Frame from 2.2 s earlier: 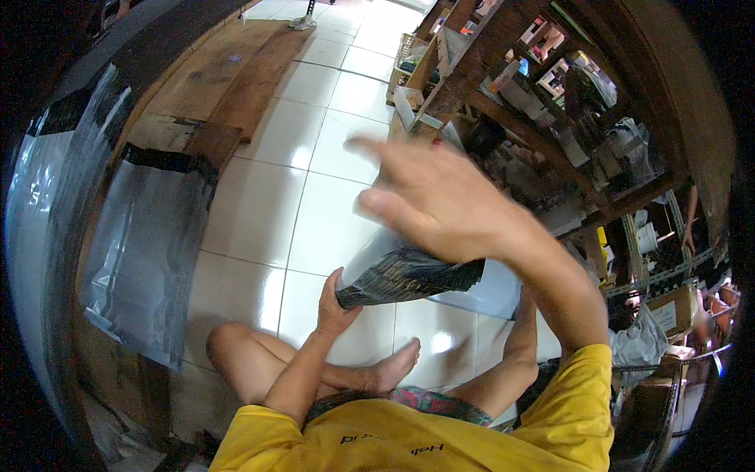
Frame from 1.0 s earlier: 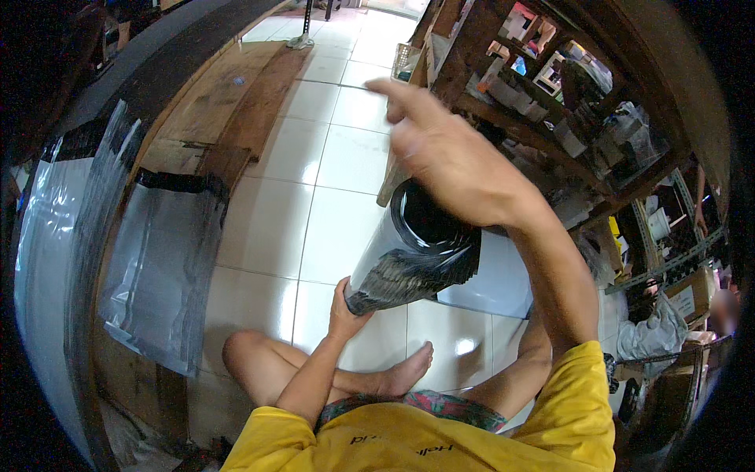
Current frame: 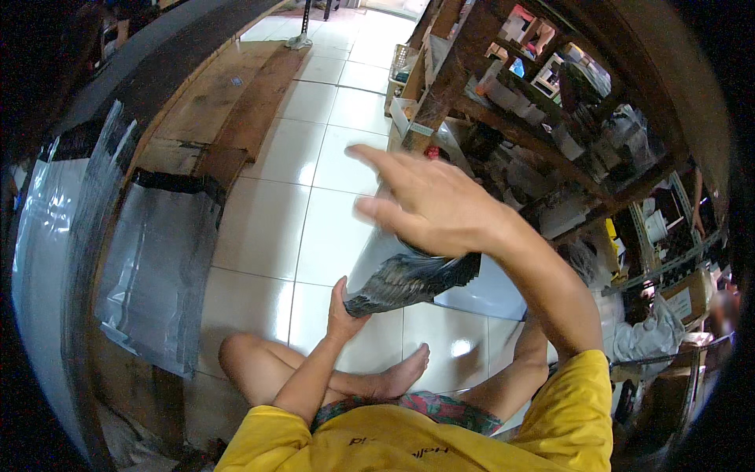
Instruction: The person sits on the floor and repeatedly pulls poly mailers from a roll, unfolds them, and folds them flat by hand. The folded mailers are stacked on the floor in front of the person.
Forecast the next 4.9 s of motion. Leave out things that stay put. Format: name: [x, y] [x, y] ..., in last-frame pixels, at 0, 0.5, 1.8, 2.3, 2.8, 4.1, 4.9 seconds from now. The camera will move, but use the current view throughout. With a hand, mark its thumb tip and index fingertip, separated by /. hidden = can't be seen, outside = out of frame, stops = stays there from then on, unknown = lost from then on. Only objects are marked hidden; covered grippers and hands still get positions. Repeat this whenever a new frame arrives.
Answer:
right hand: [371, 182]/[377, 116] [464, 188]/[458, 160] [442, 215]/[432, 202] [425, 212]/[420, 201] [435, 237]/[444, 226] [453, 252]/[425, 231] [439, 254]/[423, 247]

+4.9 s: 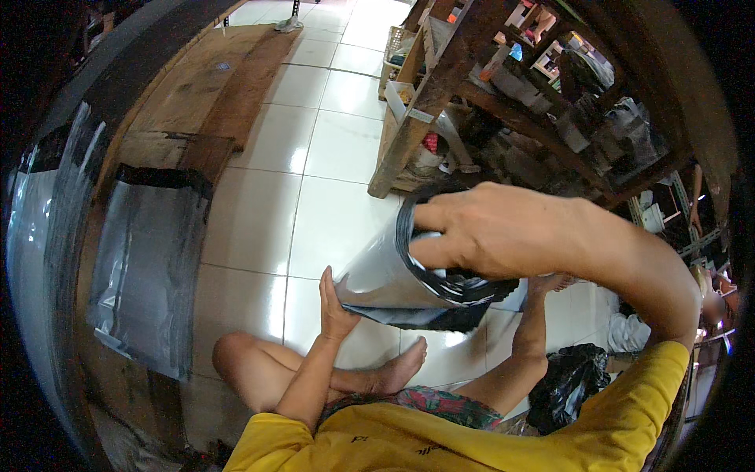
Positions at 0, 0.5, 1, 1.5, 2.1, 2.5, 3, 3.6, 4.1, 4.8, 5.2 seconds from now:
bundle of pale gray poly mailers with black flaps: [399, 269] [382, 268] [377, 250] [390, 267] [381, 256] [388, 247] [390, 246] [391, 246] [396, 248] [403, 247] [403, 246]
right hand: [446, 259]/[428, 250] [422, 255]/[393, 245] [402, 213]/[390, 196] [430, 262]/[401, 258] [402, 222]/[392, 204] [437, 198]/[420, 175] [410, 204]/[386, 189] [411, 194]/[392, 179] [423, 211]/[414, 194] [419, 200]/[399, 183] [428, 203]/[413, 176]

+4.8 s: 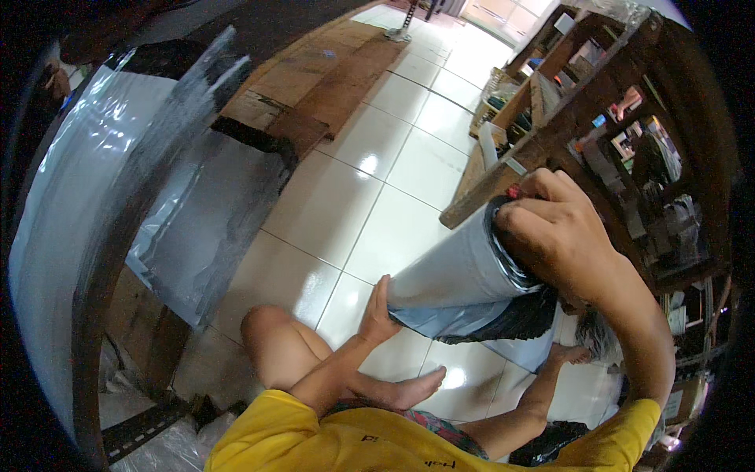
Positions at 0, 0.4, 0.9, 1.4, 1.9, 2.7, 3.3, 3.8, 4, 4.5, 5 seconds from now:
bundle of pale gray poly mailers with black flaps: [470, 277] [469, 277] [464, 271] [466, 273] [471, 272] [460, 285] [460, 277] [459, 282] [446, 265] [453, 216] [377, 260]
left hand: [408, 312]/[383, 275] [408, 313]/[385, 273] [407, 311]/[384, 272] [405, 309]/[384, 272] [406, 311]/[388, 273] [406, 310]/[388, 272] [403, 309]/[385, 269] [400, 306]/[385, 267] [400, 307]/[389, 269] [393, 298]/[387, 267] [370, 299]/[355, 261]
right hand: [515, 241]/[506, 222] [518, 246]/[517, 220] [516, 241]/[502, 216] [517, 251]/[500, 234] [516, 216]/[511, 179] [468, 219]/[476, 158] [538, 172]/[525, 125] [496, 193]/[507, 137] [499, 177]/[496, 120] [523, 222]/[517, 189] [379, 283]/[390, 275]

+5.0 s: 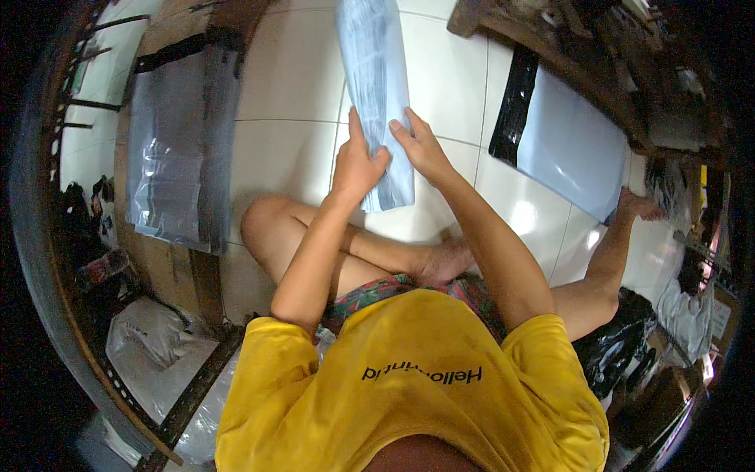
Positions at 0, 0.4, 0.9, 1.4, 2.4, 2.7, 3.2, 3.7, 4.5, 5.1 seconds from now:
bundle of pale gray poly mailers with black flaps: [377, 94] [386, 106] [387, 110] [384, 118] [411, 102] [409, 101] [390, 107] [381, 101] [380, 106] [387, 104]
left hand: [381, 145]/[348, 104] [396, 145]/[357, 105] [398, 149]/[358, 108] [395, 163]/[355, 113] [399, 150]/[389, 115] [388, 152]/[374, 122] [362, 137]/[315, 105] [356, 126]/[299, 92] [302, 117]/[296, 113] [331, 142]/[316, 141]
right hand: [389, 122]/[406, 108] [403, 155]/[417, 135] [406, 178]/[418, 137] [404, 185]/[418, 139] [424, 140]/[456, 119] [440, 131]/[459, 128] [446, 145]/[458, 138] [444, 143]/[458, 136] [457, 141]/[463, 121] [469, 82]/[470, 67]

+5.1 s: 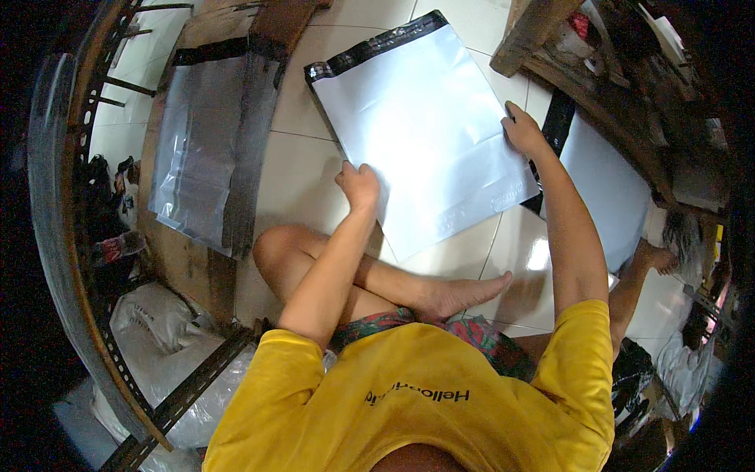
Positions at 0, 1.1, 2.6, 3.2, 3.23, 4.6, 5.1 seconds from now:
bundle of pale gray poly mailers with black flaps: [422, 136] [405, 144] [416, 140] [408, 136] [409, 136] [412, 137] [418, 146]
left hand: [363, 167]/[348, 162] [376, 208]/[366, 201] [328, 89]/[319, 81] [451, 228]/[460, 187] [451, 232]/[459, 189] [492, 149]/[487, 110] [414, 80]/[405, 50]
right hand: [504, 122]/[507, 106] [477, 94]/[465, 84] [460, 209]/[494, 189] [434, 222]/[466, 194] [435, 222]/[466, 195] [471, 161]/[505, 132] [469, 175]/[504, 150]

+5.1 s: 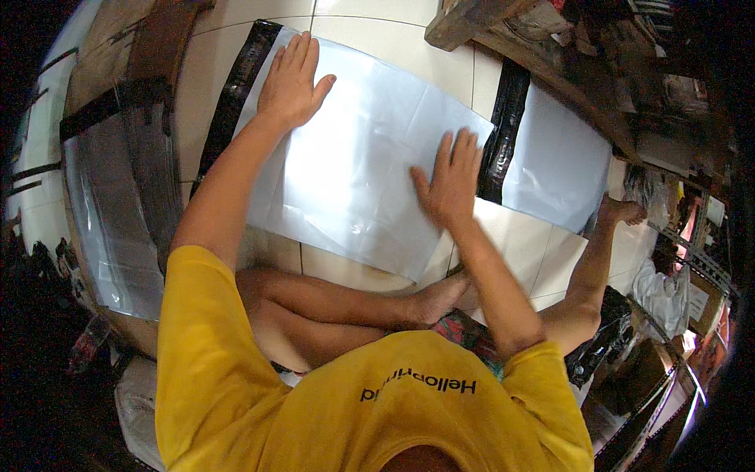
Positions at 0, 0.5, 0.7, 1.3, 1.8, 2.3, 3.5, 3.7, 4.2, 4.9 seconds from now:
bundle of pale gray poly mailers with black flaps: [348, 153] [340, 145] [340, 144] [344, 147] [343, 148] [345, 149] [351, 150] [375, 156] [359, 162] [340, 173]
left hand: [329, 73]/[312, 37] [399, 184]/[402, 145] [396, 224]/[399, 179] [337, 183]/[331, 138] [276, 167]/[259, 129] [342, 198]/[337, 152] [236, 103]/[228, 102] [261, 138]/[263, 134] [281, 169]/[278, 163] [307, 175]/[312, 167]
right hand: [413, 174]/[450, 137] [374, 243]/[401, 205] [377, 242]/[404, 204] stops

